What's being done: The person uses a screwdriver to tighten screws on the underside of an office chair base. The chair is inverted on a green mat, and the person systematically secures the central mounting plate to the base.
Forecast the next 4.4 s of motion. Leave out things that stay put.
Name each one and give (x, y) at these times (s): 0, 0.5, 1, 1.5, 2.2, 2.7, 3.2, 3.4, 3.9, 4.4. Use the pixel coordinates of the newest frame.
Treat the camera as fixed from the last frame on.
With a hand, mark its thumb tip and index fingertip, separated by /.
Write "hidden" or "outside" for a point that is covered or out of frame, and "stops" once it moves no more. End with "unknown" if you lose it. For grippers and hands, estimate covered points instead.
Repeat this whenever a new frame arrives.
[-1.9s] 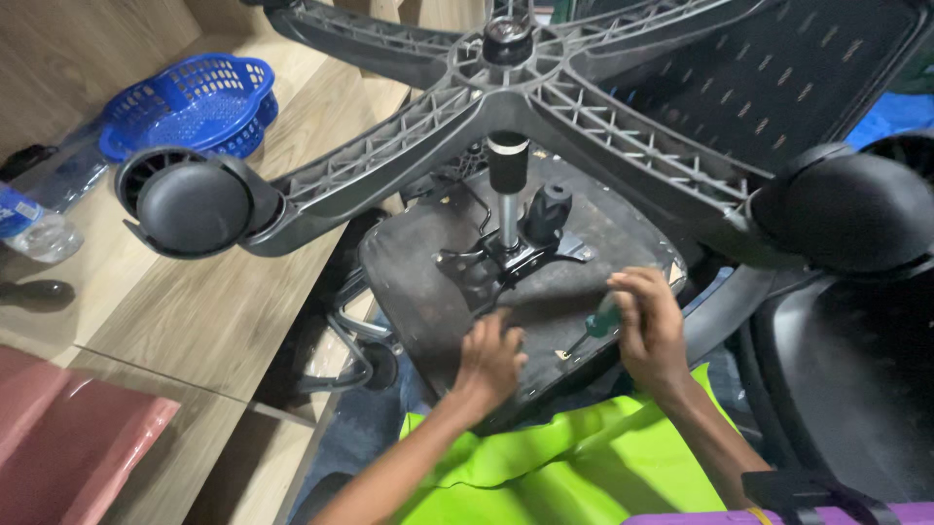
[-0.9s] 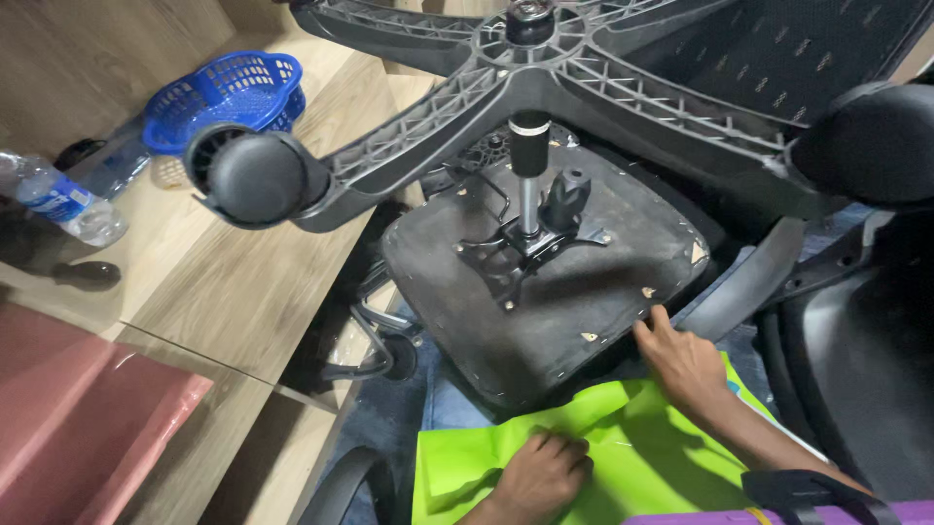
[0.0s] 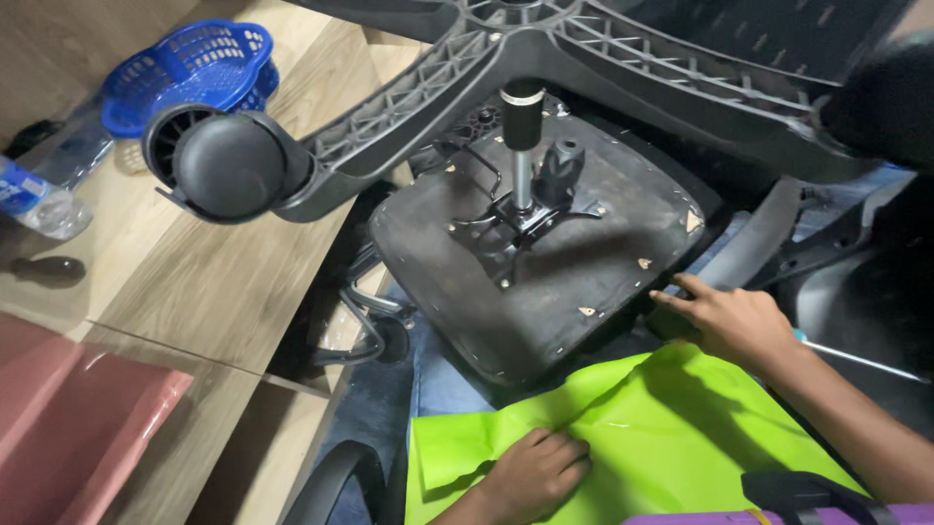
teal-handled screwdriver: (825, 349) hidden hidden hidden hidden hidden (668, 419) (657, 413) (655, 409) (710, 421)
black office chair: (522, 178) (548, 184) (540, 182) (540, 182) (540, 182) (527, 170) (538, 180) (543, 187) (536, 178) (528, 188)
lime green mat: (613, 443) (640, 467) (617, 459) (612, 455) (601, 454) (587, 448) (575, 447) stops
left hand: (570, 482)/(585, 464) (586, 492)/(590, 479) (552, 411)/(560, 385) (531, 405)/(525, 376) (507, 387)/(480, 349) (449, 361)/(424, 349) (435, 352)/(422, 351) (434, 355)/(424, 349) (430, 347)/(425, 338) (413, 326)/(407, 315)
right hand: (686, 340)/(653, 290) (679, 349)/(662, 306) (646, 408)/(657, 360) (639, 407)/(644, 373) (668, 375)/(684, 362) (693, 378)/(716, 380) (650, 340)/(650, 327) (666, 323)/(658, 323) (660, 323)/(663, 317) (696, 330)/(694, 330)

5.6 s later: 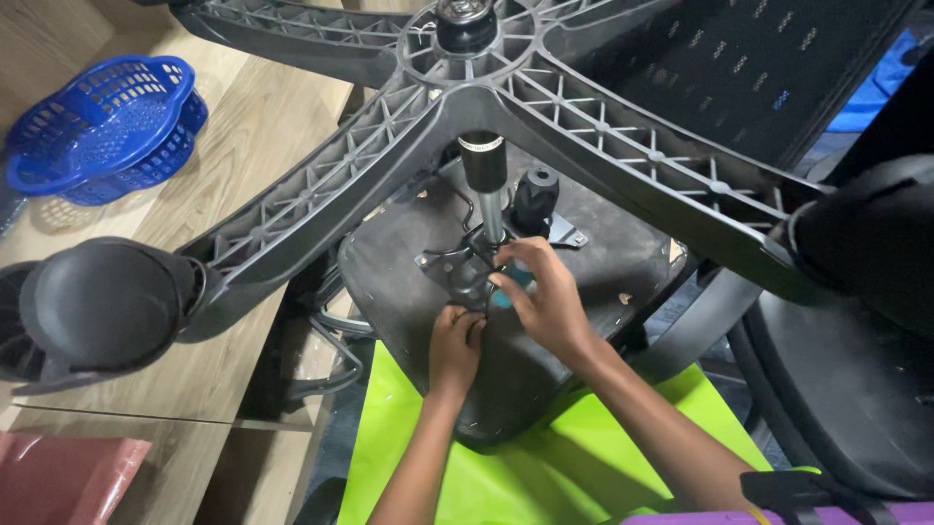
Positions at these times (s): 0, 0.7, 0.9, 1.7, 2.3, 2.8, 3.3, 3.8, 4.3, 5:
teal-handled screwdriver: (505, 292) (492, 284) (490, 285) (450, 275) (459, 285) (465, 289) (461, 282) (479, 277) (473, 289) (476, 281)
left hand: (482, 323)/(480, 317) (479, 323)/(477, 316) (479, 324)/(477, 319) (479, 321)/(468, 297) (485, 321)/(477, 297) (483, 344)/(465, 318) (483, 343)/(469, 320) (472, 341)/(469, 332) (476, 341)/(468, 320) (471, 336)/(471, 325)
right hand: (495, 280)/(506, 253) (476, 277)/(480, 251) (478, 267)/(480, 241) (440, 297)/(431, 269) (448, 299)/(442, 269) (451, 296)/(448, 269) (458, 291)/(445, 261) (468, 285)/(463, 252) (455, 303)/(457, 271) (477, 294)/(465, 257)

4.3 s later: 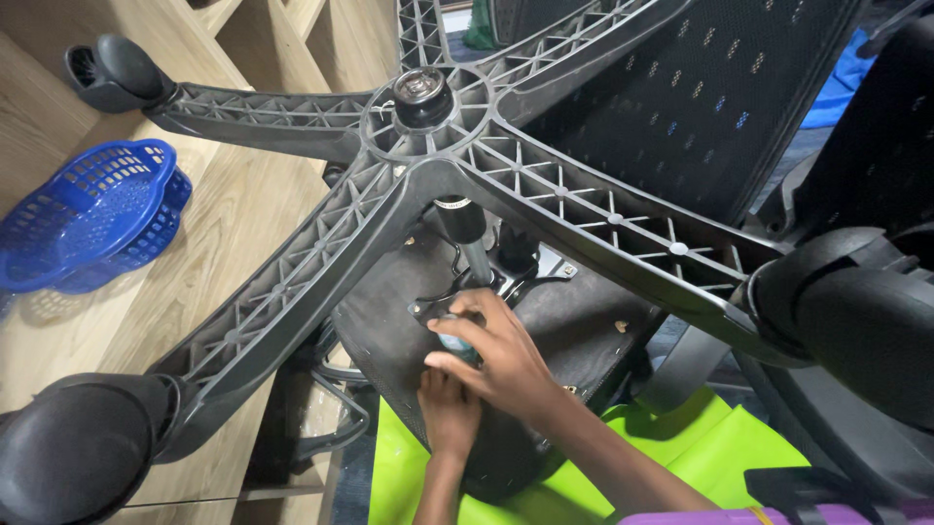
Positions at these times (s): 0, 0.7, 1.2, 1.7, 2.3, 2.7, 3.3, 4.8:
right hand: (440, 357)/(439, 324) (462, 345)/(446, 311) (466, 344)/(452, 316) (460, 361)/(449, 330) (455, 362)/(444, 334) (468, 365)/(452, 338) (450, 377)/(446, 339) (462, 377)/(450, 342)

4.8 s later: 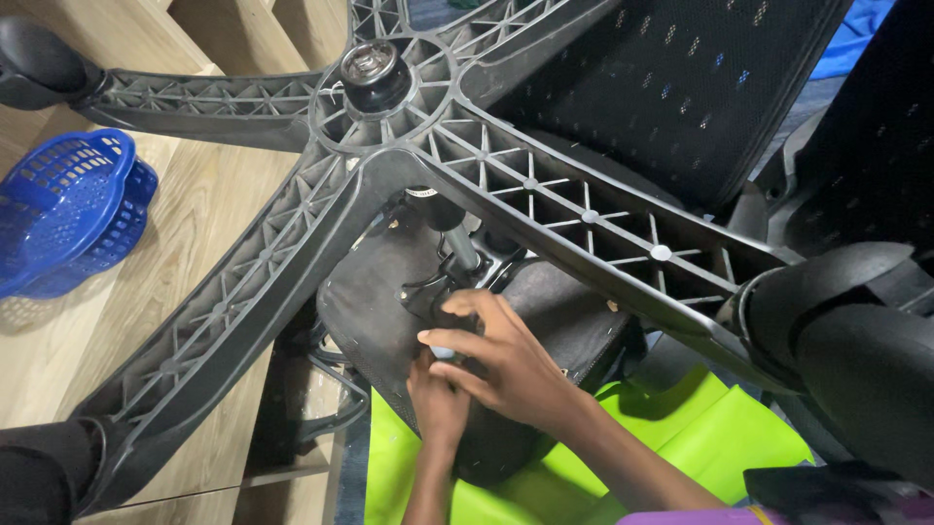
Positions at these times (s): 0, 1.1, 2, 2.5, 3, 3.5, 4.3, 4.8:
teal-handled screwdriver: (444, 351) (461, 333) (445, 358) (454, 335) (456, 329) (454, 325) (441, 340) (425, 344)
right hand: (446, 371)/(429, 336) (461, 350)/(450, 318) (441, 372)/(422, 341) (443, 355)/(434, 310) (449, 345)/(442, 310) (441, 344)/(434, 316) (423, 345)/(436, 326) (441, 387)/(424, 371)

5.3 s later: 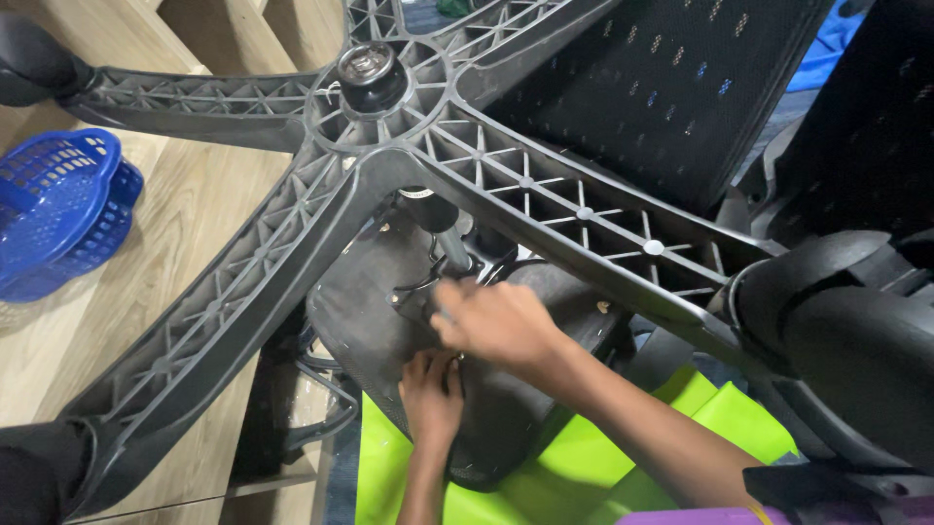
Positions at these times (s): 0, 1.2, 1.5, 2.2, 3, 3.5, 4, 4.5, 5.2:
teal-handled screwdriver: (447, 316) (423, 386) (481, 302) (440, 362) (458, 333) (453, 335) (483, 318) (430, 338) (419, 354)
right hand: (437, 329)/(453, 304) (444, 414)/(423, 405) (460, 305)/(491, 287) (445, 403)/(440, 379) (449, 344)/(460, 322) (467, 384)/(452, 360) (474, 300)/(505, 279) (433, 374)/(408, 347) (419, 377)/(402, 338)

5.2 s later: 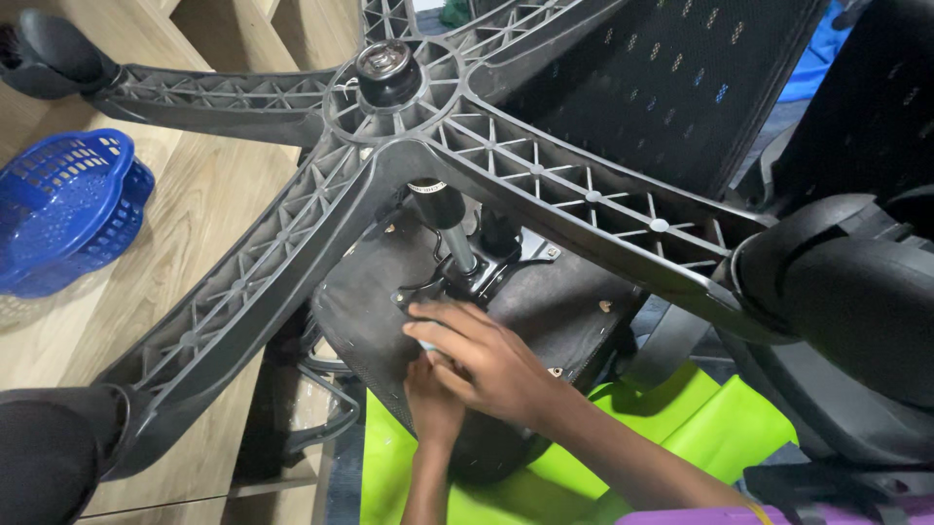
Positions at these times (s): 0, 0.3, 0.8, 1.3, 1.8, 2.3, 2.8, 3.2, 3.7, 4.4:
teal-handled screwdriver: (428, 343) (426, 336) (435, 334) (430, 339) (436, 332) (448, 324) (443, 344) (447, 339) (444, 344) (454, 330)
left hand: (457, 366)/(447, 358) (461, 366)/(444, 347) (454, 361)/(421, 318) (451, 356)/(432, 323) (449, 354)/(430, 320) (452, 351)/(432, 317) (449, 350)/(431, 330) (452, 351)/(428, 327) (461, 356)/(438, 328) (461, 346)/(443, 322)
right hand: (427, 366)/(411, 326) (428, 356)/(414, 319) (440, 349)/(429, 320) (435, 354)/(422, 318) (444, 346)/(432, 313) (453, 362)/(441, 325) (442, 383)/(431, 346) (449, 375)/(431, 338) (450, 371)/(435, 334) (447, 361)/(443, 330)

